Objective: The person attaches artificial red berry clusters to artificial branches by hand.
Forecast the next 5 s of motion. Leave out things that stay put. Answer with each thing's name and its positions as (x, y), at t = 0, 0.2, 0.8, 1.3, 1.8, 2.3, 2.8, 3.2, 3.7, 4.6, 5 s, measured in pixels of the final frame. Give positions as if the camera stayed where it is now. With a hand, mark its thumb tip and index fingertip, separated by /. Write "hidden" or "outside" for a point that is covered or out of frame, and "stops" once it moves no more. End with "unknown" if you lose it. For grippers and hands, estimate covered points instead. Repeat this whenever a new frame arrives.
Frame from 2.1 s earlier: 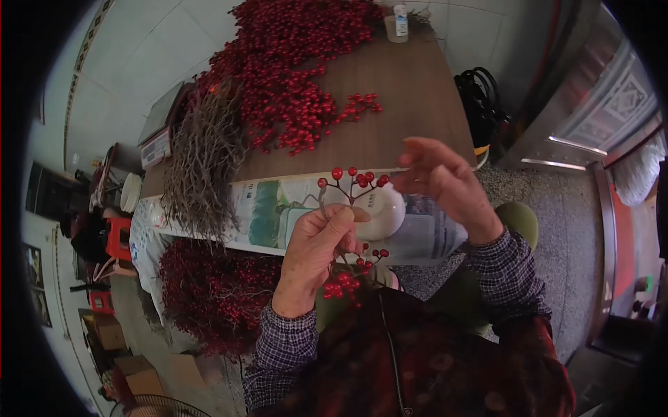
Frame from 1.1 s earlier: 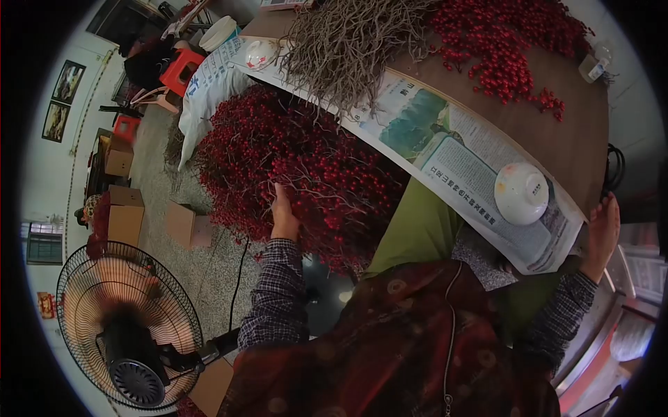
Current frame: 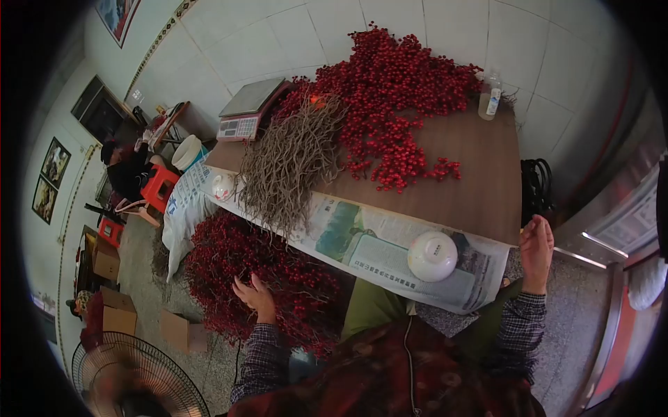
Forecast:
small red berry cluster: (447, 169) (447, 169) (447, 169) (447, 169) (453, 164) (448, 176) (464, 192) (477, 197) (472, 205) (559, 202) (538, 192)
left hand: (254, 274)/(238, 277) (301, 239)/(288, 222) (328, 186)/(326, 169) (408, 183)/(406, 162) (452, 161)/(454, 155) (453, 177)/(455, 176) (454, 186)/(457, 186) (482, 206)/(476, 201) (466, 209)/(464, 210) (496, 218)/(496, 203) (435, 232)/(433, 219)
right hand: (543, 223)/(537, 216) (544, 226)/(537, 219) (544, 234)/(536, 228) (537, 238)/(530, 231) (546, 245)/(540, 239) (509, 222)/(506, 211) (484, 211)/(483, 205) (488, 212)/(491, 207) (479, 223)/(491, 203) (557, 199)/(555, 198) (531, 195)/(530, 191)

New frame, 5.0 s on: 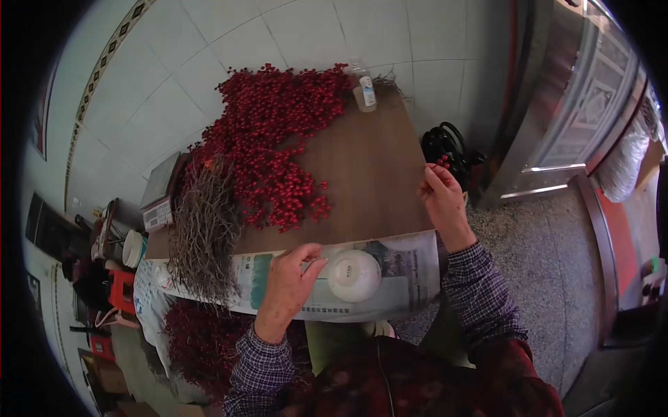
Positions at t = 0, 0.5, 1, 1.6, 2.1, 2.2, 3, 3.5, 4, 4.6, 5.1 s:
small red berry cluster: (440, 163) (428, 180) (421, 181) (411, 191) (411, 196) (410, 197) (406, 199) (498, 188) (401, 255) (396, 247) (402, 243)
bare brown artificial branch: hidden hidden hidden (174, 213) (282, 191) (272, 172) (365, 215) (336, 289) (292, 186) (320, 166) (325, 173)
left hand: (323, 262)/(318, 250) (249, 278)/(241, 272) (198, 220)/(190, 216) (180, 218)/(176, 218) (278, 192)/(279, 200) (278, 173)/(275, 185) (363, 224)/(357, 222) (357, 267)/(361, 275) (292, 184)/(302, 179) (363, 241)/(367, 230) (362, 252)/(366, 246)
right hand: (428, 171)/(426, 168) (419, 178)/(415, 186) (414, 185)/(410, 187) (398, 199)/(398, 202) (400, 206)/(399, 203) (400, 208)/(399, 206) (386, 205)/(379, 204) (494, 190)/(494, 187) (373, 270)/(368, 264) (365, 256)/(365, 253) (371, 273)/(375, 232)

